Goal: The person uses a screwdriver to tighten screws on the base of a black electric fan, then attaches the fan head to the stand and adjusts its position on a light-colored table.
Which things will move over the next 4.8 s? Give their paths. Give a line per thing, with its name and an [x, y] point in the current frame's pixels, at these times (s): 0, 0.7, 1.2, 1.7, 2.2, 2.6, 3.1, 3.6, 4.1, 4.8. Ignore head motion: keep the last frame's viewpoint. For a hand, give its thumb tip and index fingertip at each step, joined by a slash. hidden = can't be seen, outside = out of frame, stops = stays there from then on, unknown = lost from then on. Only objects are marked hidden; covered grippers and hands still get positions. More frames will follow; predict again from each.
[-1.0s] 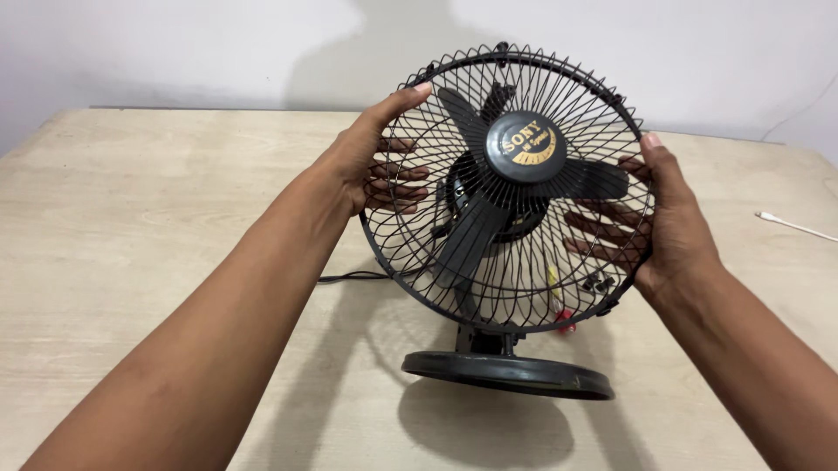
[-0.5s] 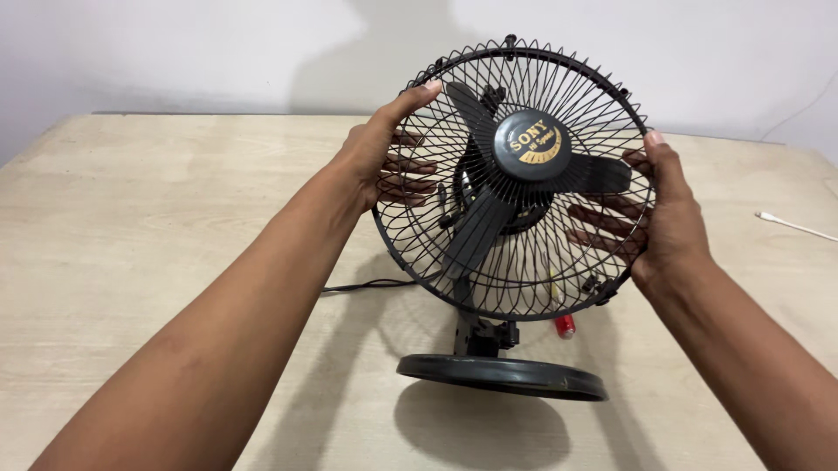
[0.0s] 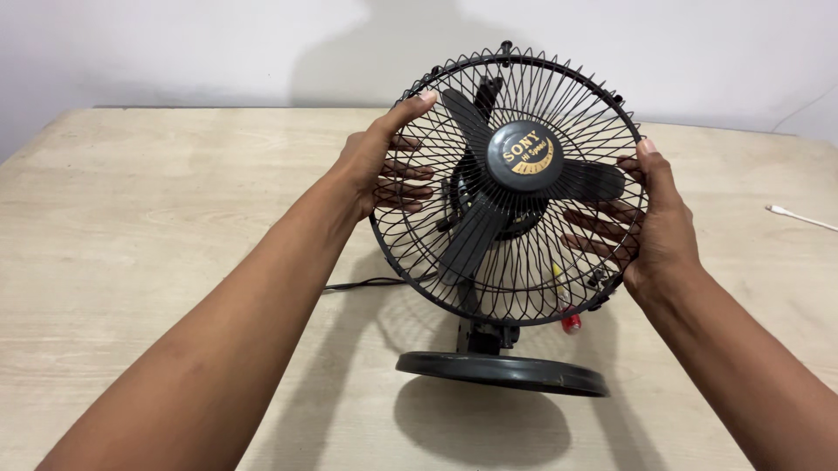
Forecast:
black electric table fan: [505, 215] [498, 219] [498, 222] [498, 228] [489, 233] [492, 229] [494, 227] [490, 222] [502, 221] [504, 219]
left hand: [428, 102]/[417, 146] [412, 103]/[400, 145] [412, 106]/[404, 161] [418, 110]/[405, 164] [410, 114]/[405, 169] [397, 114]/[381, 158] [375, 212]/[406, 209] [472, 319]/[481, 313] [488, 335]/[493, 326] [493, 335]/[491, 326]
right hand: [646, 145]/[617, 164] [633, 141]/[608, 166] [636, 141]/[613, 170] [632, 154]/[608, 178] [622, 153]/[600, 179] [619, 151]/[594, 177] [623, 151]/[564, 185] [614, 152]/[564, 182] [627, 154]/[575, 186] [633, 155]/[579, 184]

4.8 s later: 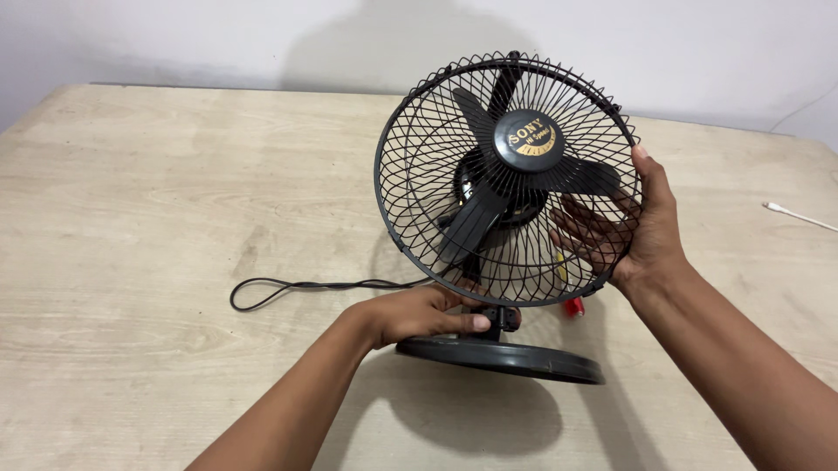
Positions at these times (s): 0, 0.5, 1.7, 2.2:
black electric table fan: [507, 209] [495, 211] [485, 208] [485, 211]
left hand: [490, 323]/[487, 315] [481, 324]/[491, 312] [401, 140]/[394, 163] [403, 148]/[398, 161]
right hand: [639, 151]/[582, 179] [625, 157]/[567, 179] stops

